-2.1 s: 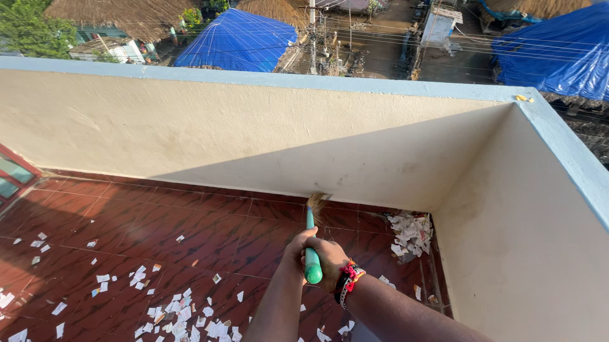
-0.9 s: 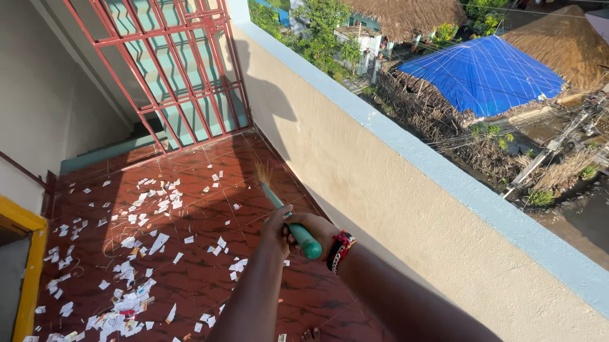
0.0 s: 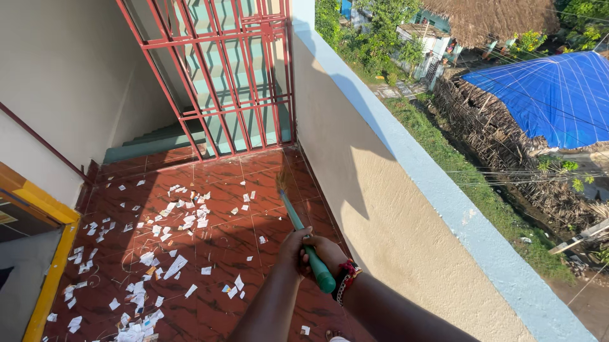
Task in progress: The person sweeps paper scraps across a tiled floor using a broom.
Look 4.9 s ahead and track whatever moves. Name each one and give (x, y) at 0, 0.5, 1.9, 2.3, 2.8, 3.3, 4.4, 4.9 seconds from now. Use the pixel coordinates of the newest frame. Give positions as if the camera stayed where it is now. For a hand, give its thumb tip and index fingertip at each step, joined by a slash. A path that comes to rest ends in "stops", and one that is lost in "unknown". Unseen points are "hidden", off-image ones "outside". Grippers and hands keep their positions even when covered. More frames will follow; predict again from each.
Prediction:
grass broom with green handle: (296, 221) (306, 204) (260, 146) (262, 131) (252, 124) (220, 123) (176, 101) (186, 113)
left hand: (307, 227)/(307, 235) (315, 212)/(318, 221) (268, 150)/(272, 155) (271, 133)/(276, 138) (258, 126)/(259, 134) (228, 124)/(232, 132) (174, 110)/(182, 116) (187, 113)/(193, 116)
right hand: (306, 238)/(304, 245) (313, 225)/(313, 230) (272, 155)/(271, 160) (276, 139)/(277, 145) (267, 121)/(267, 127) (237, 122)/(236, 128) (186, 91)/(188, 94) (190, 110)/(194, 114)

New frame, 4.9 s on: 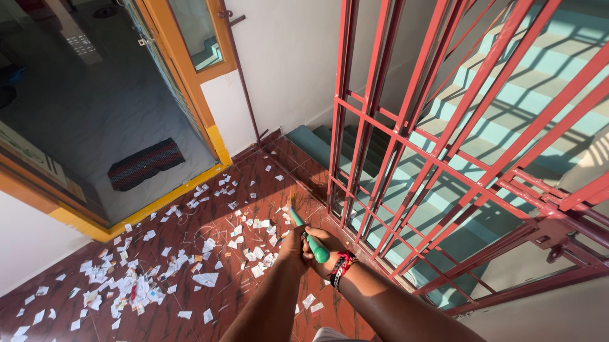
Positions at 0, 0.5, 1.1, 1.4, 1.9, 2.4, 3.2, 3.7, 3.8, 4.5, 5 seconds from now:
grass broom with green handle: (300, 224) (314, 228) (269, 223) (271, 217) (270, 231) (281, 229) (271, 236) (266, 231) (265, 231) (220, 246) (211, 253)
left hand: (306, 224)/(302, 236) (314, 235)/(317, 241) (275, 232)/(278, 234) (276, 227)/(276, 231) (279, 237)/(282, 242) (285, 237)/(290, 242) (279, 244)/(285, 249) (271, 240)/(277, 245) (270, 239)/(278, 243) (233, 247)/(235, 254) (224, 254)/(229, 258)
right hand: (309, 226)/(307, 234) (316, 241)/(311, 245) (280, 240)/(277, 246) (280, 237)/(278, 244) (279, 243)/(277, 251) (286, 244)/(283, 252) (282, 247)/(283, 255) (275, 246)/(278, 253) (274, 246)/(277, 254) (236, 256)/(240, 266) (226, 263)/(230, 269)

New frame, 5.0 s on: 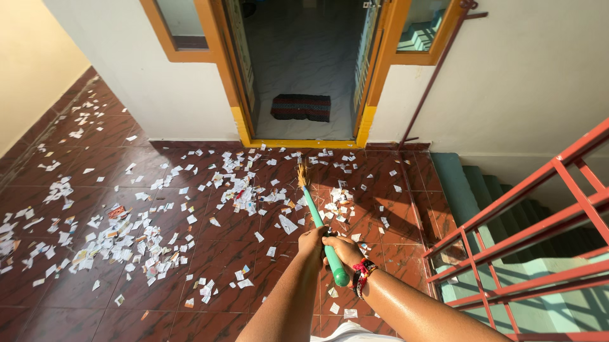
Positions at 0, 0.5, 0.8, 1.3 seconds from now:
grass broom with green handle: (317, 219) (291, 213) (274, 211) (274, 190)
left hand: (326, 227)/(327, 233) (301, 218)/(295, 219) (286, 216)/(279, 219) (287, 197)/(282, 200)
right hand: (326, 239)/(325, 245) (307, 231)/(305, 236) (292, 227)/(290, 232) (293, 209)/(289, 211)

